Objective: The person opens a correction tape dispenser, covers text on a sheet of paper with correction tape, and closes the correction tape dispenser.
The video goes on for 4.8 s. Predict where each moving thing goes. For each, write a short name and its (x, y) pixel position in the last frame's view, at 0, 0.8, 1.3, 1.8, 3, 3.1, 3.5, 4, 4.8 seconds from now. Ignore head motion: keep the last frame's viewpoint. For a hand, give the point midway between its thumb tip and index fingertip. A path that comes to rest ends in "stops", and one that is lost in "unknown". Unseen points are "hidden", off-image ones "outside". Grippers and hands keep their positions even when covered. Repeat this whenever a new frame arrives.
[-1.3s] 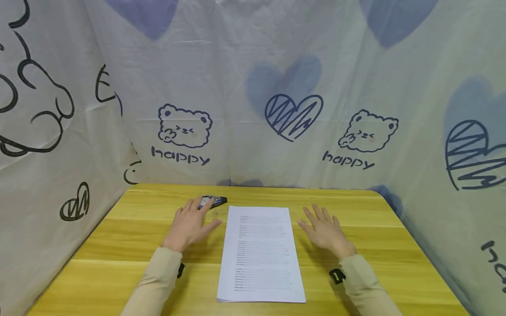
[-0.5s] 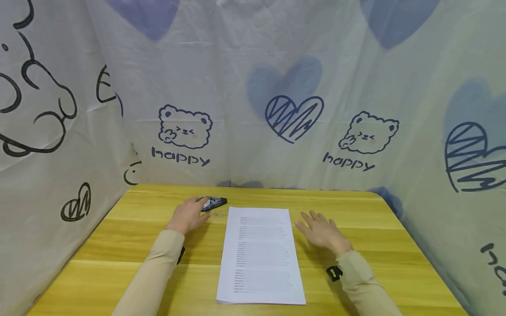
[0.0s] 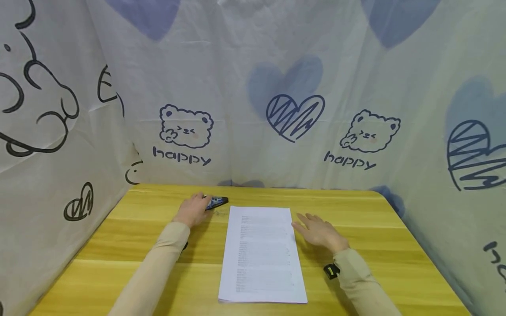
correction tape dispenser: (215, 203) (216, 203) (216, 202) (215, 205) (221, 204) (222, 205) (227, 207) (237, 215) (260, 214)
small dark dispenser cap: (225, 200) (225, 200) (225, 200) (223, 202) (225, 198) (227, 199) (231, 195) (235, 198) (241, 206)
left hand: (213, 202) (213, 198) (212, 199) (213, 201) (222, 202) (224, 203) (232, 199) (242, 201) (252, 208)
right hand: (292, 215) (288, 212) (275, 217) (271, 220) (268, 222) (268, 222) (265, 222) (261, 221) (260, 212)

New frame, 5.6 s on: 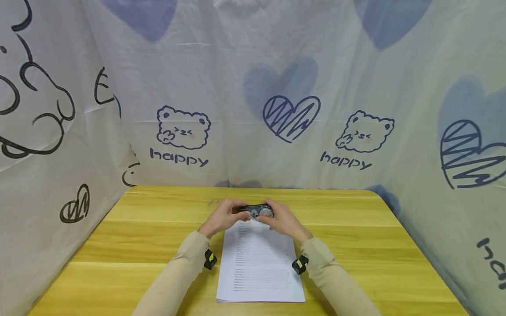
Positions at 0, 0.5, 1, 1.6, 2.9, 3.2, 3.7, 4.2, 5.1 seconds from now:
small dark dispenser cap: (238, 210) (241, 209) (240, 213) (240, 212) (233, 210) (231, 211) (230, 216) hidden hidden
left hand: (250, 209) (253, 210) (251, 213) (250, 213) (242, 209) (241, 212) (238, 216) (236, 214) (238, 221)

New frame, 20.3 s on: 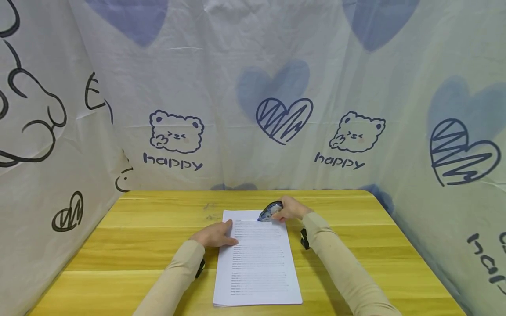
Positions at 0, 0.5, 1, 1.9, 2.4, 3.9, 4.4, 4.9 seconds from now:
right hand: (271, 213) (272, 213) (273, 212) (274, 212) (275, 212) (279, 213) stops

